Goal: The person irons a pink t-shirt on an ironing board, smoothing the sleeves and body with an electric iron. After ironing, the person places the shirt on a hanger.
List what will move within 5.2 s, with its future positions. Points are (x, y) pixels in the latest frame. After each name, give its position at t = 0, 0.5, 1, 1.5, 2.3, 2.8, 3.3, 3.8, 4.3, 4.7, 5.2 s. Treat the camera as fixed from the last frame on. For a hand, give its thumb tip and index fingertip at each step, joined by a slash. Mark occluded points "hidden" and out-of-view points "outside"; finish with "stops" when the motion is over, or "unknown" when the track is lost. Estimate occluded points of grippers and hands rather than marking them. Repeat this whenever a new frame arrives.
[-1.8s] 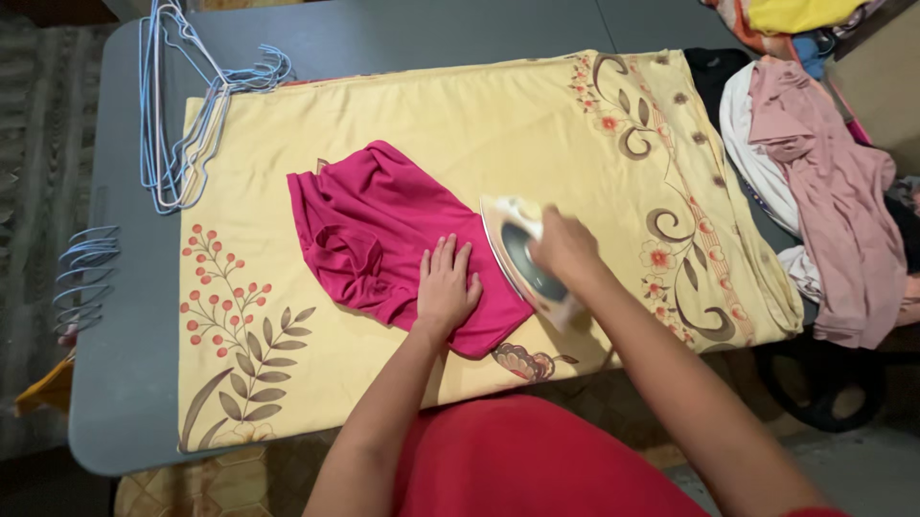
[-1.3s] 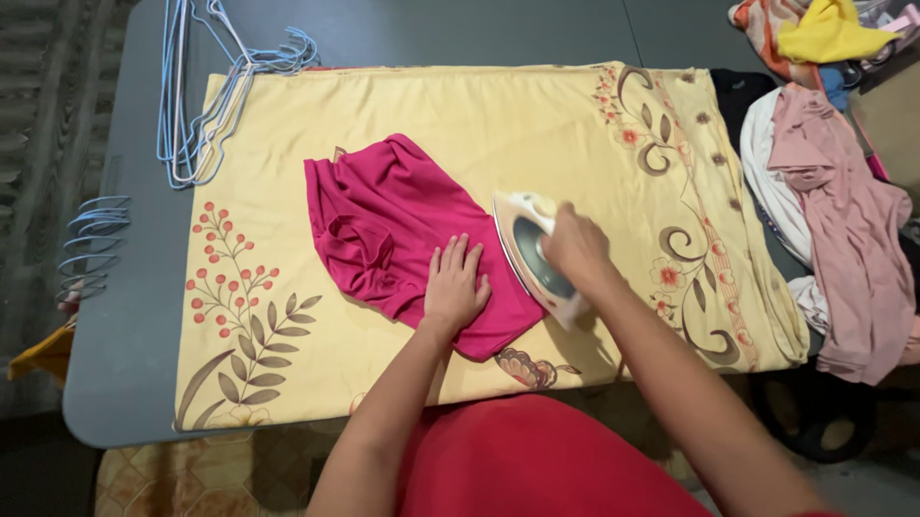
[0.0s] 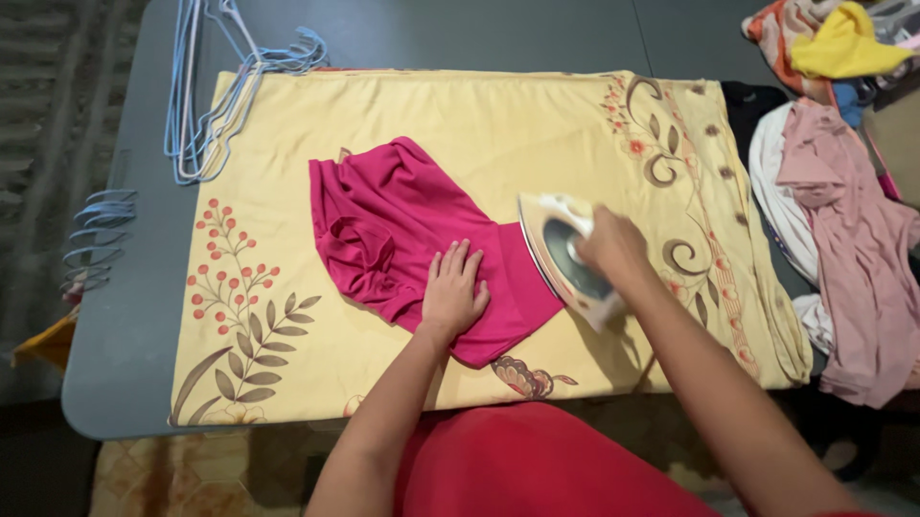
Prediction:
magenta pink t-shirt: (424, 250) (425, 249) (426, 244) (424, 246) (433, 250) (437, 254) (427, 260) (425, 251) (411, 265) (334, 153) (371, 287)
white and cream electric iron: (569, 257) (559, 321) (563, 324) (557, 257) (579, 227) (653, 165) (646, 191) stops
left hand: (483, 284)/(476, 251) (482, 284)/(476, 251) (485, 282)/(479, 250) (481, 281)/(475, 250) (483, 281)/(476, 253) (481, 285)/(476, 258) (440, 287)/(440, 277) (404, 321)/(386, 302) (436, 284)/(396, 267) (231, 169)/(207, 133) (421, 372)/(417, 333)
right hand: (579, 241)/(597, 226) (572, 318)/(588, 303) (573, 318)/(591, 301) (576, 235)/(585, 222) (588, 216)/(600, 197) (649, 195)/(677, 184) (622, 264)/(653, 257) (364, 264)/(381, 238) (325, 234)/(320, 238) (527, 70)/(522, 77) (537, 271)/(537, 271)

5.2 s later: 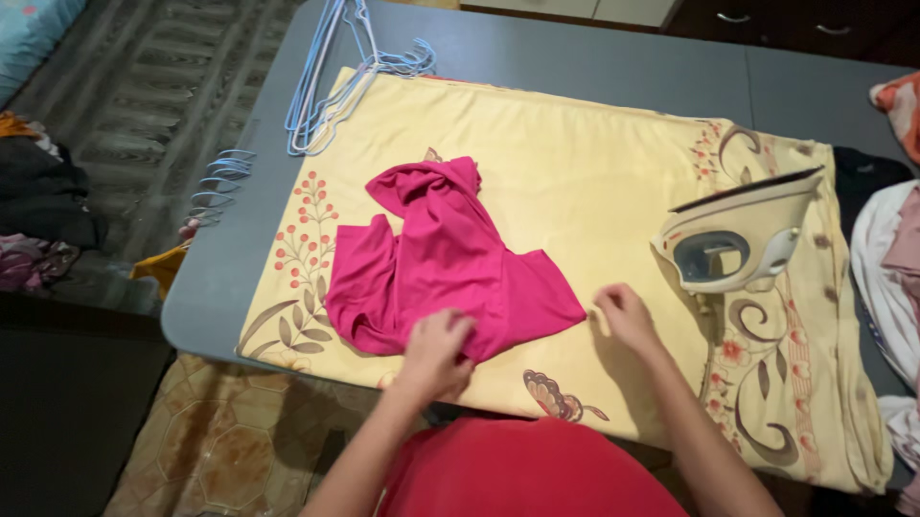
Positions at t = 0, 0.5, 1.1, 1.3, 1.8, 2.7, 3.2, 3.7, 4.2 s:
magenta pink t-shirt: (438, 270) (456, 282) (457, 287) (467, 287) (475, 271) stops
white and cream electric iron: (733, 236) (733, 236) (733, 236) (733, 236) (733, 236) (733, 236) (733, 236) (733, 236) (728, 214)
left hand: (466, 361)/(471, 322) (521, 362)/(519, 360) (510, 269)/(506, 257) (512, 250)/(503, 247) (570, 327)/(570, 291) (540, 363)/(520, 332) (534, 386)/(526, 339) (602, 328)/(592, 275) (624, 327)/(634, 300)
right hand: (598, 296)/(599, 297) (600, 290)/(612, 294) (544, 281)/(555, 282) (579, 264)/(589, 266) (615, 277)/(623, 268) (614, 281)/(618, 271) (557, 307)/(568, 263) (631, 308)/(655, 277) (723, 255)/(742, 246)

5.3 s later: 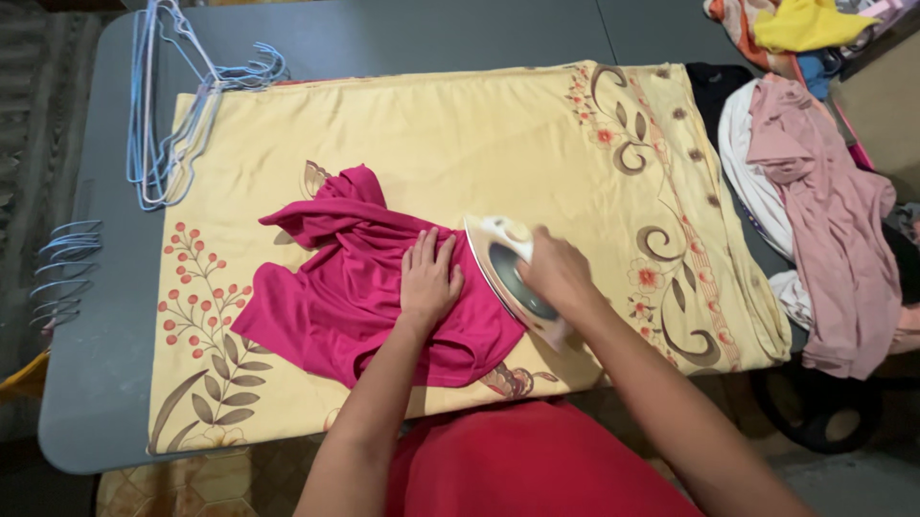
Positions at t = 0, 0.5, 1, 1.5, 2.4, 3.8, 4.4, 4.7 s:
white and cream electric iron: (516, 276) (546, 325) (533, 309) (527, 242) (554, 265) (539, 319) (513, 265) (550, 333)
right hand: (522, 263)/(538, 245) (562, 315)/(575, 298) (546, 303)/(559, 274) (539, 226)/(552, 207) (568, 250)/(577, 233) (557, 309)/(567, 288) (524, 252)/(535, 237) (573, 330)/(581, 309)

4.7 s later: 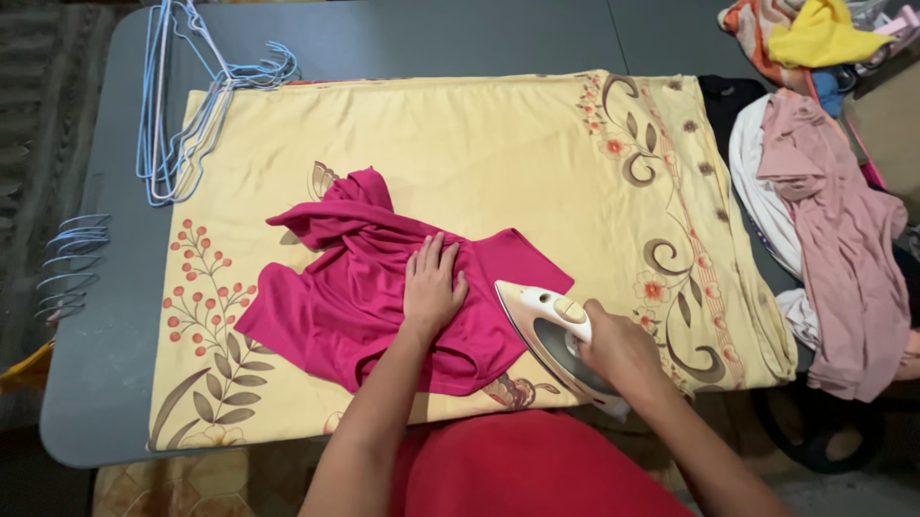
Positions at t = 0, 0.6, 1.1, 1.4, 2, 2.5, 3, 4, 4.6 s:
magenta pink t-shirt: (385, 290) (386, 291) (385, 290) (387, 291) (389, 290) (389, 294) (397, 297) (395, 289) (487, 344)
white and cream electric iron: (558, 340) (558, 274) (533, 271) (547, 326) (538, 248) (605, 286) (643, 170) (656, 194) (656, 194)
left hand: (462, 274)/(453, 242) (462, 275)/(454, 244) (462, 275)/(454, 244) (462, 274)/(455, 242) (463, 275)/(455, 243) (464, 277)/(457, 244) (485, 320)/(468, 276) (475, 318)/(459, 293) (465, 362)/(481, 342)
right hand: (580, 339)/(589, 317) (575, 262)/(580, 243) (543, 255)/(555, 241) (564, 319)/(573, 299) (552, 235)/(560, 217) (627, 278)/(634, 260) (643, 197)/(669, 192) (557, 288)/(536, 269) (626, 307)/(612, 293)

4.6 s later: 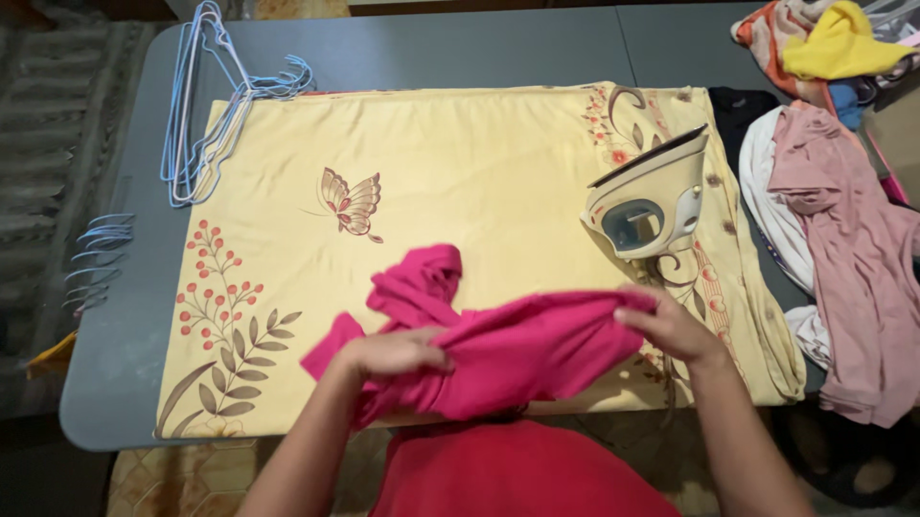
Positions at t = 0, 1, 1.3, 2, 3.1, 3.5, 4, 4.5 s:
magenta pink t-shirt: (474, 345) (454, 294) (461, 295) (464, 296) (446, 296) stops
white and cream electric iron: (647, 203) (647, 203) (647, 203) (590, 286) (555, 302) (526, 258) (524, 263) (553, 303)
left hand: (449, 360)/(468, 343) (534, 268)/(527, 233) (536, 289)/(502, 219) (469, 229)/(457, 211) (458, 222)/(451, 225) stops
right hand: (615, 313)/(603, 299) (544, 261)/(557, 227) (594, 279)/(618, 263) (586, 261)/(616, 255) (565, 288)/(571, 271) (538, 247)/(543, 233) (538, 248)/(544, 231) (566, 295)/(576, 278)

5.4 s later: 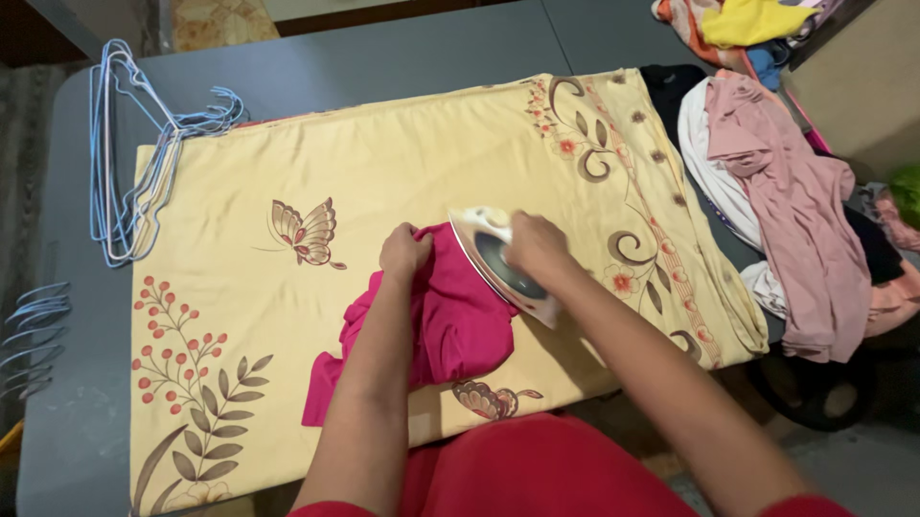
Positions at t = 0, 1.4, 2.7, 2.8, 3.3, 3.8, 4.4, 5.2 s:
white and cream electric iron: (503, 263) (562, 282) (529, 286) (516, 266) (526, 287) (532, 299) (541, 314) (552, 323)
right hand: (512, 250)/(513, 226) (574, 267)/(589, 250) (537, 271)/(548, 255) (522, 251)/(534, 236) (537, 275)/(544, 257) (546, 287)/(550, 272) (556, 304)/(560, 286) (566, 312)/(571, 294)

